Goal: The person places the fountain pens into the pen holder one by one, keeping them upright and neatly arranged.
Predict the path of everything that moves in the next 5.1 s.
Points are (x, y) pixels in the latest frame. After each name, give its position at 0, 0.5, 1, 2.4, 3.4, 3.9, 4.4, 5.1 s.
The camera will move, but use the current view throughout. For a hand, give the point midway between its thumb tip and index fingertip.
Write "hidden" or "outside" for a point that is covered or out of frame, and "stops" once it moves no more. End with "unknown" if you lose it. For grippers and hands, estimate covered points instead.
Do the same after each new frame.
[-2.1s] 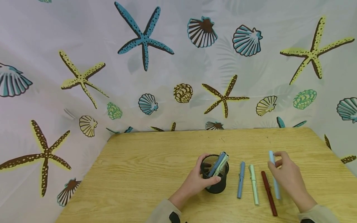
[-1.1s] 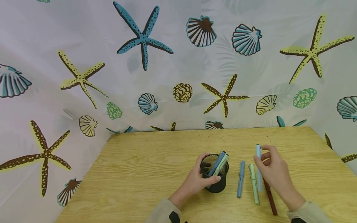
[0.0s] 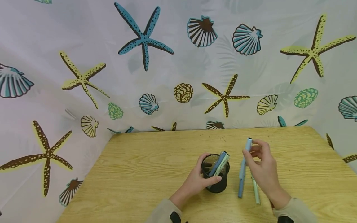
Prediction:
light blue fountain pen: (245, 158) (241, 154) (236, 153) (224, 168) stops
right hand: (231, 143) (230, 140) (225, 140) (212, 151) (218, 152) (223, 152) (228, 152) (237, 153)

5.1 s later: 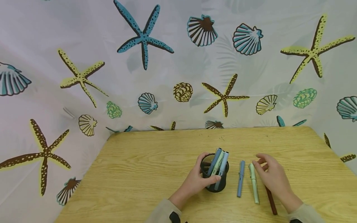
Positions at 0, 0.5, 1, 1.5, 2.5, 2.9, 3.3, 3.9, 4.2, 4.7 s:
dark red fountain pen: (269, 193) (269, 193) (269, 193) (269, 193) (272, 196) (273, 195) (272, 192) (274, 188) (273, 186) (272, 179)
right hand: (236, 153) (241, 157) (244, 162) (246, 167) (247, 172) (247, 169) (247, 166) (247, 162) (246, 160) (246, 154)

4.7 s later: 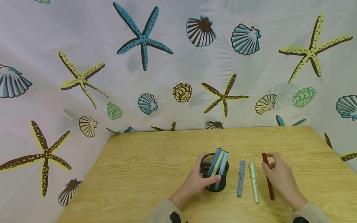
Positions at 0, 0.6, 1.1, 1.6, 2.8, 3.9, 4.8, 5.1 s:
dark red fountain pen: (268, 177) (265, 170) (261, 166) (254, 163) (241, 150) (228, 159) (223, 165) (223, 167)
right hand: (246, 153) (244, 148) (242, 146) (238, 145) (229, 137) (217, 145) (213, 150) (215, 150)

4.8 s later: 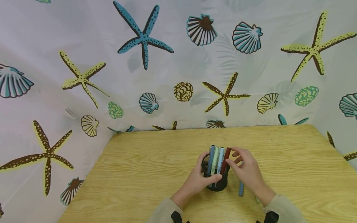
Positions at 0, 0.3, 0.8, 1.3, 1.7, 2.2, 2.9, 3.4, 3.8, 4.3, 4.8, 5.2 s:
pale green fountain pen: (258, 200) (258, 200) (258, 200) (258, 200) (258, 200) (258, 200) (255, 184) (256, 184) (258, 185) (257, 183) (254, 179) (254, 177)
right hand: (214, 149) (216, 150) (219, 150) (224, 151) (229, 152) (233, 156) (235, 162) (235, 165) (237, 165) (237, 162) (235, 156) (235, 153)

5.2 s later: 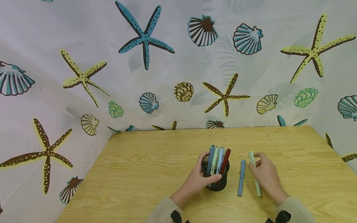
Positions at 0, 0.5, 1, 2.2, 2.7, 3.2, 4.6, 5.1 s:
pale green fountain pen: (255, 174) (253, 171) (247, 166) (242, 152) (234, 153) (222, 159) (217, 164) (217, 164)
right hand: (235, 154) (234, 151) (231, 147) (231, 140) (222, 141) (210, 147) (214, 149) (218, 149)

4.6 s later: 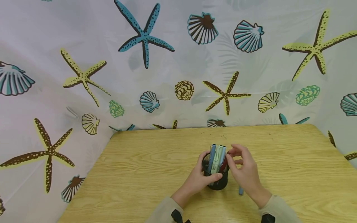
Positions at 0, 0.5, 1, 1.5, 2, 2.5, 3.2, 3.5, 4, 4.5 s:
blue fountain pen: (241, 190) (241, 190) (241, 190) (241, 190) (241, 190) (241, 190) (241, 178) (242, 178) (243, 178) (247, 178)
right hand: (214, 148) (219, 148) (226, 147) (227, 148) (227, 151) (227, 156) (226, 163) (227, 164) (227, 162) (228, 159)

